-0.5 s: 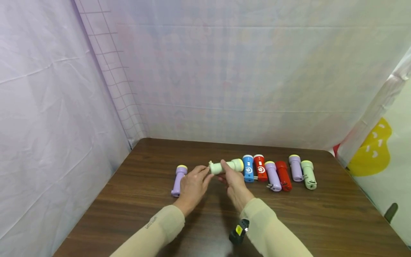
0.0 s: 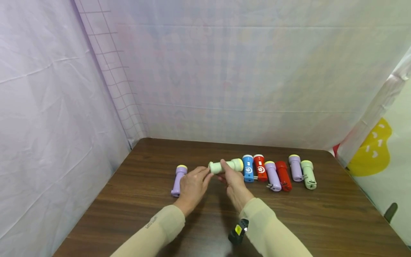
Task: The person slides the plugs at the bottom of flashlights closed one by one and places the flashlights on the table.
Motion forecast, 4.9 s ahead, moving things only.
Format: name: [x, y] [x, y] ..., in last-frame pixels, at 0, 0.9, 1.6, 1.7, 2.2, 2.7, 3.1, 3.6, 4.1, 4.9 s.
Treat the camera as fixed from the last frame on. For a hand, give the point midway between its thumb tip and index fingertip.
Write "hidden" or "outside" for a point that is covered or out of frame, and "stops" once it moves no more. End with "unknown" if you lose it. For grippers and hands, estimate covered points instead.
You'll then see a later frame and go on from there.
pale green flashlight: [226, 166] [227, 166] [225, 170] [225, 171] [218, 176] [209, 179] [204, 182] [198, 183] [193, 182] [194, 182]
left hand: [211, 171] [209, 174] [183, 173] [180, 174] [178, 177] [180, 179] stops
right hand: [220, 163] [221, 163] [221, 170] [220, 171] [214, 176] [206, 180] [201, 183] [196, 184] stops

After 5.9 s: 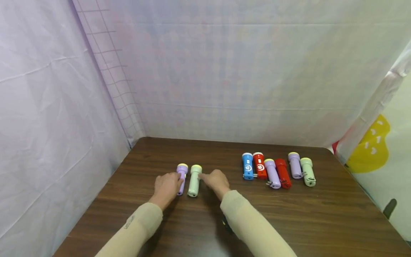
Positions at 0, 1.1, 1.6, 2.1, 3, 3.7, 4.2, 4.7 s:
right hand: [201, 179] [241, 163] [264, 159] [293, 158] [316, 169] [306, 171] [310, 173] [316, 173]

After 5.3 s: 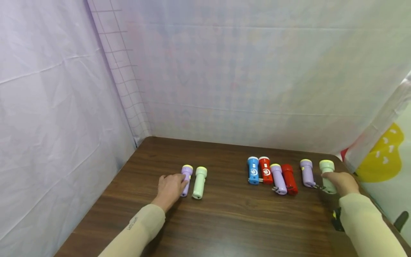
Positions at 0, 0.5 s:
pale green flashlight: [328, 177] [306, 167]
right hand: [326, 176] [303, 168]

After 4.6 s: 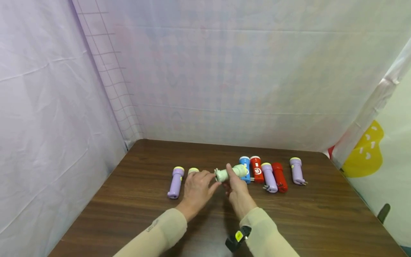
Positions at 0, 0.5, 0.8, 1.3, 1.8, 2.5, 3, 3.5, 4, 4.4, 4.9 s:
pale green flashlight: [231, 173] [229, 171] [228, 172] [227, 172] [226, 171] [224, 171] [227, 172] [228, 173] [225, 174] [217, 180] [212, 184]
left hand: [217, 179] [214, 175] [213, 175] [211, 176] [211, 179] [209, 182] [207, 182] [201, 182] [195, 182] [191, 182] [190, 182]
right hand: [225, 169] [223, 169] [223, 170] [222, 170] [221, 170] [219, 171] [220, 171] [223, 173] [220, 176] [214, 182] [211, 184]

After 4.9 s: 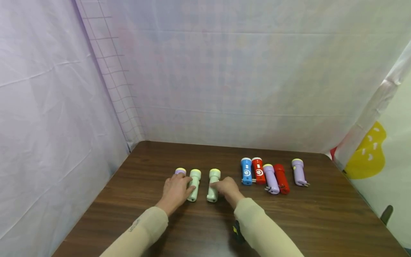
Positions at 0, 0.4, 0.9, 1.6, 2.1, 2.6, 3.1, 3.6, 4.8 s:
right hand: [213, 185] [210, 187] [211, 187] [226, 179] [241, 175] [258, 169] [281, 169] [291, 172] unknown

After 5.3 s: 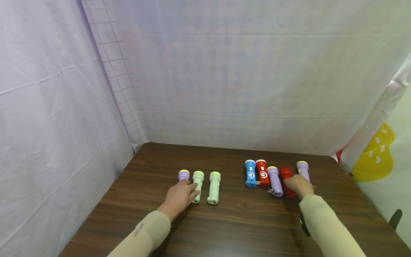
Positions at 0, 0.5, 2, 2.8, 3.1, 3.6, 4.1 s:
plain red flashlight: hidden [290, 183] [283, 176] [269, 176] [265, 177] [252, 175] [245, 173]

